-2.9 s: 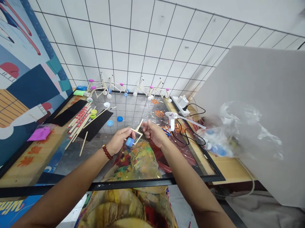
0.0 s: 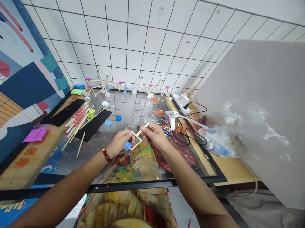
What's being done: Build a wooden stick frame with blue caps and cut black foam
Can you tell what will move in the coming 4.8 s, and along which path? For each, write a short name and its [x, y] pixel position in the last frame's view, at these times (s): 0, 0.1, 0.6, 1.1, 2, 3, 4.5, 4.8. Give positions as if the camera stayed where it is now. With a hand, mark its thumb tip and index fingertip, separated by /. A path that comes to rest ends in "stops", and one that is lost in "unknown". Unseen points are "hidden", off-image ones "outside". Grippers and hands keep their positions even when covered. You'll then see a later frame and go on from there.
right hand: [141, 128]/[142, 130] [141, 128]/[141, 130] [140, 128]/[142, 131] [141, 127]/[142, 129] [141, 137]/[139, 136] [139, 137]/[136, 137] stops

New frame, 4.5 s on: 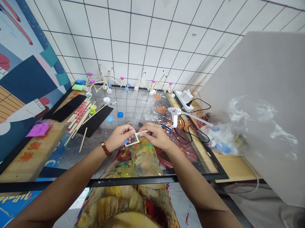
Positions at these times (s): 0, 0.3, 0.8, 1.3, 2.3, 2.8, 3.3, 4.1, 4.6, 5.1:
left hand: [137, 131]/[133, 135] [137, 131]/[133, 135] [133, 126]/[132, 130] [134, 126]/[133, 130] [135, 127]/[133, 132] stops
right hand: [140, 133]/[139, 134] [140, 135]/[138, 132] [162, 117]/[147, 112] [147, 123]/[142, 119] [141, 125]/[140, 127] [140, 125]/[141, 129] [140, 126]/[140, 128] stops

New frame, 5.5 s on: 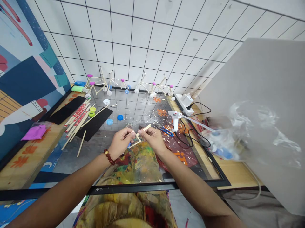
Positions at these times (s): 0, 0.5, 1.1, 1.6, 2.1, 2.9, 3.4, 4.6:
wooden stick frame with blue caps: [138, 136] [138, 137] [137, 135] [141, 131] [122, 144] [111, 143] [112, 146] [111, 143]
left hand: [135, 133]/[134, 136] [135, 133]/[134, 136] [135, 132]/[134, 135] [140, 126]/[136, 132] [124, 140]/[120, 146] [102, 147]/[105, 135] [108, 158]/[109, 135] [108, 159]/[105, 132]
right hand: [139, 131]/[140, 134] [138, 131]/[141, 136] [145, 126]/[139, 126] [152, 119]/[147, 121] [132, 139]/[129, 137] [140, 136]/[136, 138] [123, 146]/[121, 143] [126, 141]/[124, 135]

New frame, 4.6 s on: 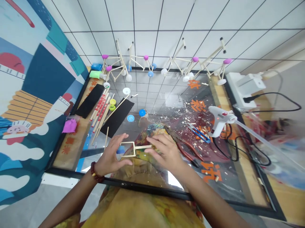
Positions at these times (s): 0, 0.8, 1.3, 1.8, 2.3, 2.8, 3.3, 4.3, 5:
wooden stick frame with blue caps: [133, 149] [145, 160] [145, 160] [134, 152] [133, 151] [132, 154] [135, 153] [132, 146] [132, 147]
left hand: [131, 161]/[127, 135] [217, 140]/[220, 120] [136, 145]/[133, 137] [132, 160]/[136, 138] [132, 157]/[133, 140] [130, 160]/[131, 143] [129, 147]/[132, 152] [131, 153]/[132, 139] [132, 154]/[132, 141]
right hand: [149, 148]/[147, 140] [239, 128]/[196, 118] [186, 159]/[186, 155] [148, 150]/[145, 147] [145, 150]/[144, 150] [145, 152]/[143, 151] [147, 151]/[144, 147] [144, 147]/[141, 147] [143, 147]/[139, 148]

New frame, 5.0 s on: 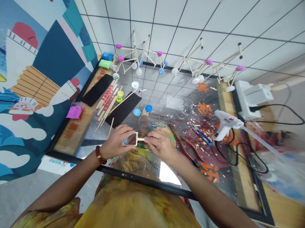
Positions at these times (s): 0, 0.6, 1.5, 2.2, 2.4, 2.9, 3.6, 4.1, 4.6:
left hand: [135, 147]/[137, 134] [137, 150]/[136, 128] [135, 150]/[136, 128] [135, 149]/[136, 129] [135, 150]/[136, 128] [135, 148]/[136, 128] [134, 147]/[136, 129] [134, 148]/[136, 132] [133, 139]/[136, 143]
right hand: [147, 141]/[143, 142] [140, 137]/[139, 138] [139, 139]/[138, 139] [151, 135]/[152, 140] [161, 140]/[160, 140] [141, 153]/[137, 136] [150, 142]/[145, 140] stops

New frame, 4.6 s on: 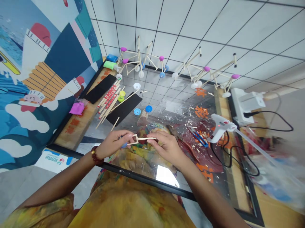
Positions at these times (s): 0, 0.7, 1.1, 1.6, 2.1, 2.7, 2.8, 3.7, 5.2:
wooden stick frame with blue caps: [137, 139] [143, 133] [145, 133] [145, 134] [146, 134] [146, 135] [146, 135] [146, 133] [161, 135]
left hand: [133, 135]/[136, 140] [140, 142]/[144, 124] [144, 140]/[146, 126] [144, 139]/[148, 127] [145, 140]/[148, 127] [145, 141]/[148, 129] [145, 141]/[149, 129] [145, 140]/[147, 126] [158, 133]/[157, 134]
right hand: [149, 141]/[145, 138] [153, 135]/[149, 134] [154, 137]/[150, 131] [152, 136]/[150, 135] [152, 135]/[150, 134] [152, 138]/[149, 134] [152, 138]/[148, 134] [153, 137]/[156, 122] [163, 129]/[162, 132]

